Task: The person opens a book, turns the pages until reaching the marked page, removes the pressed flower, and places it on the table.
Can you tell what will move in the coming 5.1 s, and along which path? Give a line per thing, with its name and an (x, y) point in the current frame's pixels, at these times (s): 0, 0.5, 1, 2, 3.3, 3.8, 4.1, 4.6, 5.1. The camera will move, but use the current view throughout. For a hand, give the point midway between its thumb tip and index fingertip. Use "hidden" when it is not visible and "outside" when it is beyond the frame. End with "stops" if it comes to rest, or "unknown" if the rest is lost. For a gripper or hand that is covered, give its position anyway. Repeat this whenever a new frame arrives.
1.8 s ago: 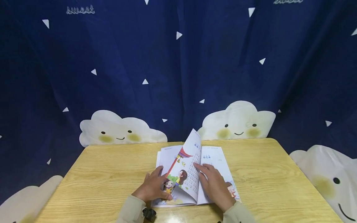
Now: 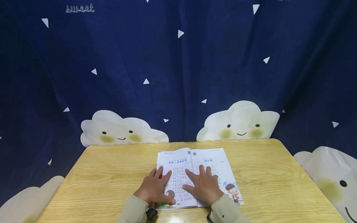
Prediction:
right hand: (186, 178) (192, 171) (208, 175) (224, 188) (220, 181) (225, 168) (234, 157) (237, 162) (232, 165)

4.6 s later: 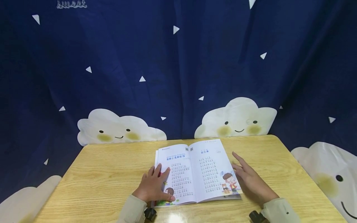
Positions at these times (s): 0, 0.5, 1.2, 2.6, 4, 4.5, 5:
right hand: (234, 159) (229, 162) (201, 174) (184, 186) (186, 183) (187, 184) (190, 187)

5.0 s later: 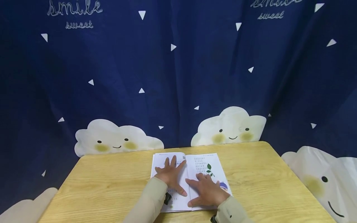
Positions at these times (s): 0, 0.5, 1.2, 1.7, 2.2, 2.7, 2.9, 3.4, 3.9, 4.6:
left hand: (186, 178) (187, 178) (171, 183) (170, 187) unknown
right hand: (188, 192) (188, 192) (190, 189) (194, 183) (215, 173) (218, 175) (217, 175) (216, 175) (216, 175) (218, 173)

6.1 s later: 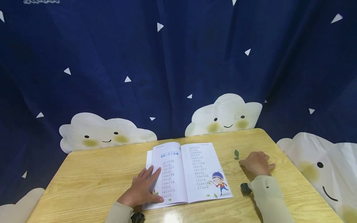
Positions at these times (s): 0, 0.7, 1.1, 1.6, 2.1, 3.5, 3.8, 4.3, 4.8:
yellow children's book: (185, 173) (185, 173) (185, 173) (184, 173) (184, 173) (205, 172) stops
right hand: (245, 164) (246, 164) (239, 158) (220, 182) (221, 181) (239, 170) (240, 171) (241, 170) (239, 165)

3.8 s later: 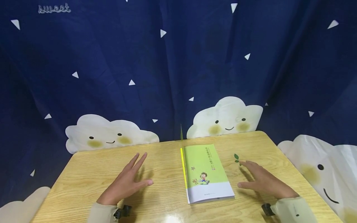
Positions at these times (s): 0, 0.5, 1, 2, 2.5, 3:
yellow children's book: (206, 173) (206, 173) (206, 173) (204, 172) (202, 172) (193, 169)
right hand: (240, 172) (241, 171) (239, 166) (206, 182) (204, 184) (194, 180)

